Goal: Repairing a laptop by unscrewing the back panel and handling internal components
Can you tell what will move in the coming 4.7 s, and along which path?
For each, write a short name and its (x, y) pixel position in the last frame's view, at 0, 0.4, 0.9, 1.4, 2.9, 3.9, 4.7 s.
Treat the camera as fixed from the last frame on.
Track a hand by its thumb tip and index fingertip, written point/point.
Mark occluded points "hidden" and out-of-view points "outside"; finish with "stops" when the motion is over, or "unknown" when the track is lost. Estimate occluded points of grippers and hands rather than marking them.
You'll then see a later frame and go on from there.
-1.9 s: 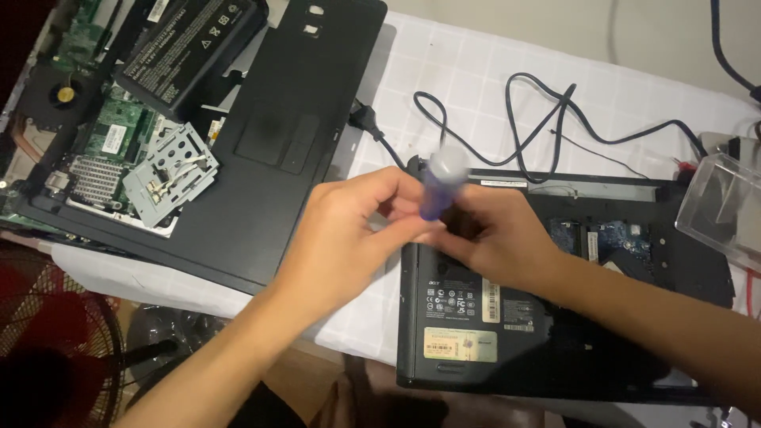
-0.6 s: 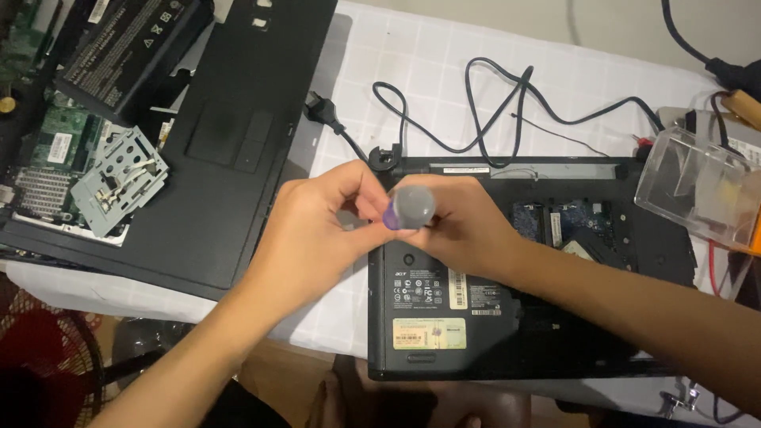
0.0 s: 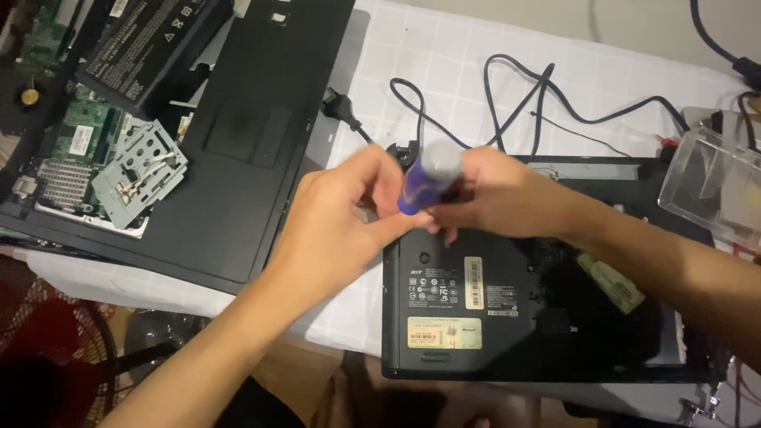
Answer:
blue and gray screwdriver: (422, 188) (396, 178) (415, 190) (404, 196) (439, 152) (421, 166) (427, 156)
left hand: (430, 222)/(402, 197) (422, 214)/(418, 207) (430, 219)/(375, 226) (438, 226)/(394, 220) (421, 205)/(434, 187) (433, 207)/(392, 206) (410, 201)/(426, 179)
right hand: (417, 220)/(419, 216) (413, 186)/(417, 212) (410, 187)/(414, 218) (418, 224)/(394, 222) (410, 224)/(395, 208) (410, 230)/(407, 214) (404, 226)/(393, 205)

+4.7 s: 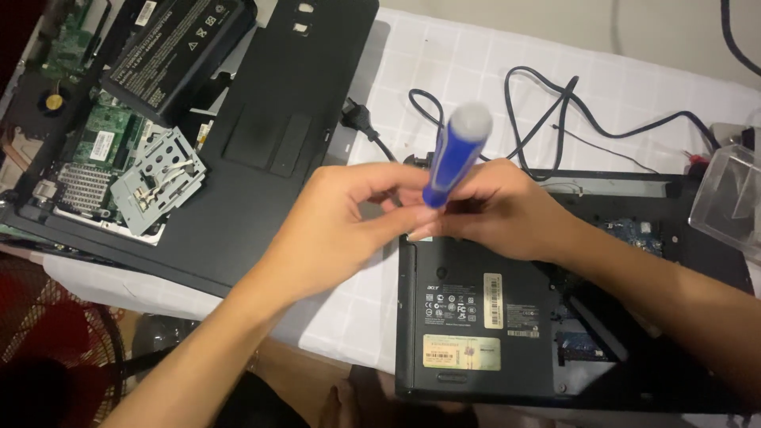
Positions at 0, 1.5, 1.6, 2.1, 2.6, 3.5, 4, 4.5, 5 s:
blue and gray screwdriver: (448, 169) (443, 161) (444, 148) (448, 135) (445, 147) (423, 131) (424, 134) (438, 166) (399, 126)
left hand: (431, 215)/(448, 192) (439, 210)/(444, 184) (442, 210)/(431, 177) (425, 198)/(440, 172) (435, 205)/(445, 176) (416, 168)/(425, 117) (414, 172)/(438, 126) (427, 210)/(443, 171) (405, 159)/(420, 123)
right hand: (422, 239)/(411, 218) (421, 234)/(415, 231) (418, 236)/(434, 234) (423, 225)/(411, 221) (427, 226)/(409, 221) (419, 224)/(404, 235) (415, 227)/(406, 226) (410, 235)/(428, 228) (407, 214)/(401, 213)

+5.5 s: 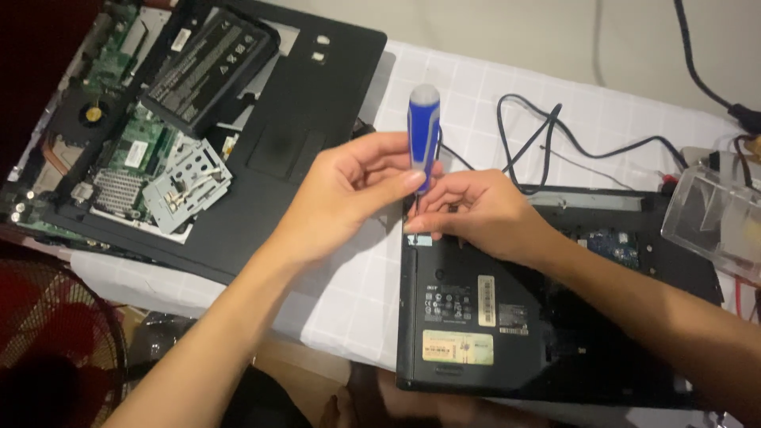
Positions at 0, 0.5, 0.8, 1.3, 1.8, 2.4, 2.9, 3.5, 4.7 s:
blue and gray screwdriver: (422, 147) (427, 159) (444, 178) (443, 185) (422, 174) (432, 176) (441, 177) (433, 168) (436, 181)
left hand: (420, 180)/(432, 141) (421, 195)/(437, 156) (427, 206)/(450, 166) (432, 210)/(442, 172) (428, 208)/(456, 168) (417, 181)/(429, 139) (383, 140)/(434, 138) (441, 215)/(432, 188) (436, 232)/(439, 176)
right hand: (411, 228)/(422, 222) (417, 229)/(425, 226) (417, 236)/(413, 225) (418, 237)/(413, 234) (412, 231)/(417, 226) (412, 224)/(424, 223) (425, 219)/(411, 225) (411, 237)/(423, 225) (432, 228)/(427, 233)

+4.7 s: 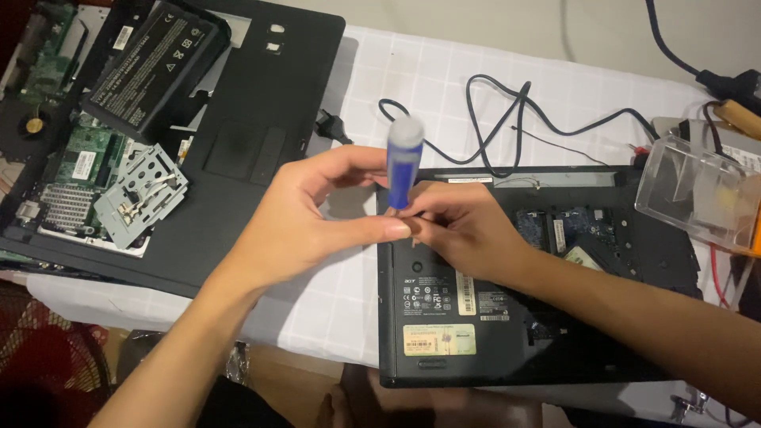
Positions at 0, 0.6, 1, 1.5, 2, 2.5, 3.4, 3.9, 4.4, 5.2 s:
left hand: (403, 230)/(403, 171) (402, 229)/(405, 176) (291, 128)/(378, 135) (318, 142)/(392, 158) (334, 140)/(394, 159) (397, 215)/(409, 189) (307, 138)/(394, 164) (395, 202)/(403, 168) (395, 204)/(403, 158) (388, 197)/(391, 138)
right hand: (403, 224)/(399, 229) (393, 230)/(395, 233) (393, 224)/(376, 229) (382, 240)/(383, 230) (391, 231)/(388, 228) (394, 230)/(402, 233) (394, 220)/(376, 226) (386, 239)/(376, 191) (395, 230)/(372, 190) (395, 228)/(376, 213)

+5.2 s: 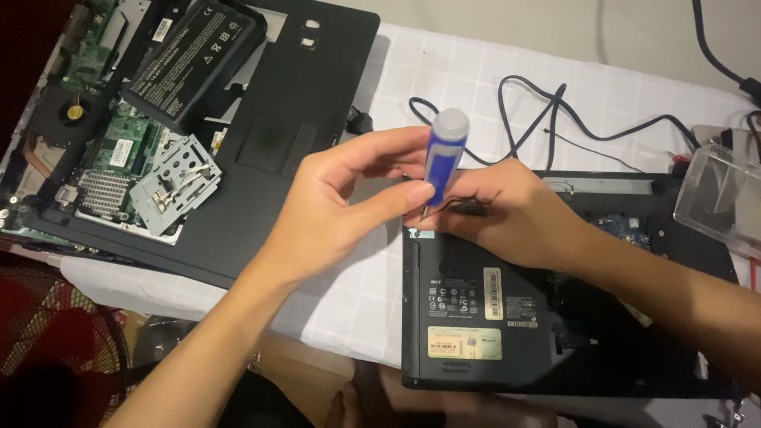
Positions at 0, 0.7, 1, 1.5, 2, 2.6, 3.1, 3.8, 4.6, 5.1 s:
blue and gray screwdriver: (441, 166) (460, 167) (440, 164) (453, 152) (454, 134) (496, 146) (503, 162) (511, 159) (500, 172) (499, 172)
left hand: (427, 194)/(432, 135) (431, 196)/(444, 136) (431, 196)/(441, 143) (415, 169)/(432, 138) (383, 171)/(401, 175) (391, 239)/(410, 240) (405, 246)/(426, 236) (373, 176)/(394, 181) (377, 164)/(395, 159) (385, 158)/(406, 154)
right hand: (427, 226)/(408, 211) (425, 232)/(404, 209) (416, 247)/(398, 183) (421, 226)/(423, 223) (423, 216)/(422, 212) (434, 215)/(440, 219) (432, 221)/(432, 223) stops

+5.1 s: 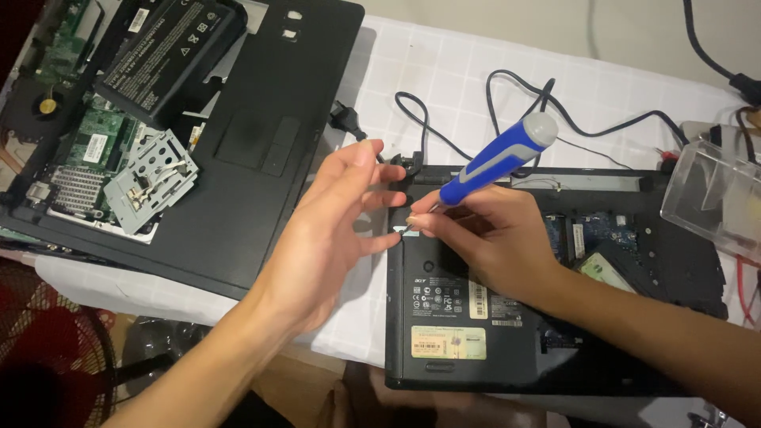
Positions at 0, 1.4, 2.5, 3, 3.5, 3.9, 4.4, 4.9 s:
blue and gray screwdriver: (485, 168) (478, 162) (438, 181) (438, 180) (423, 162) (412, 153) (439, 167) (448, 187)
left hand: (363, 153)/(389, 149) (353, 138)/(385, 147) (336, 134)/(377, 147) (329, 138)/(365, 154) (407, 215)/(427, 172) (425, 205)/(417, 179) (417, 207)/(434, 168) (437, 223)/(440, 172)
right hand: (418, 221)/(416, 222) (417, 219)/(421, 221) (411, 224)/(406, 206) (415, 222)/(396, 218) (420, 218)/(397, 201) (404, 232)/(398, 214) (413, 229)/(404, 224) (415, 231)/(395, 207)

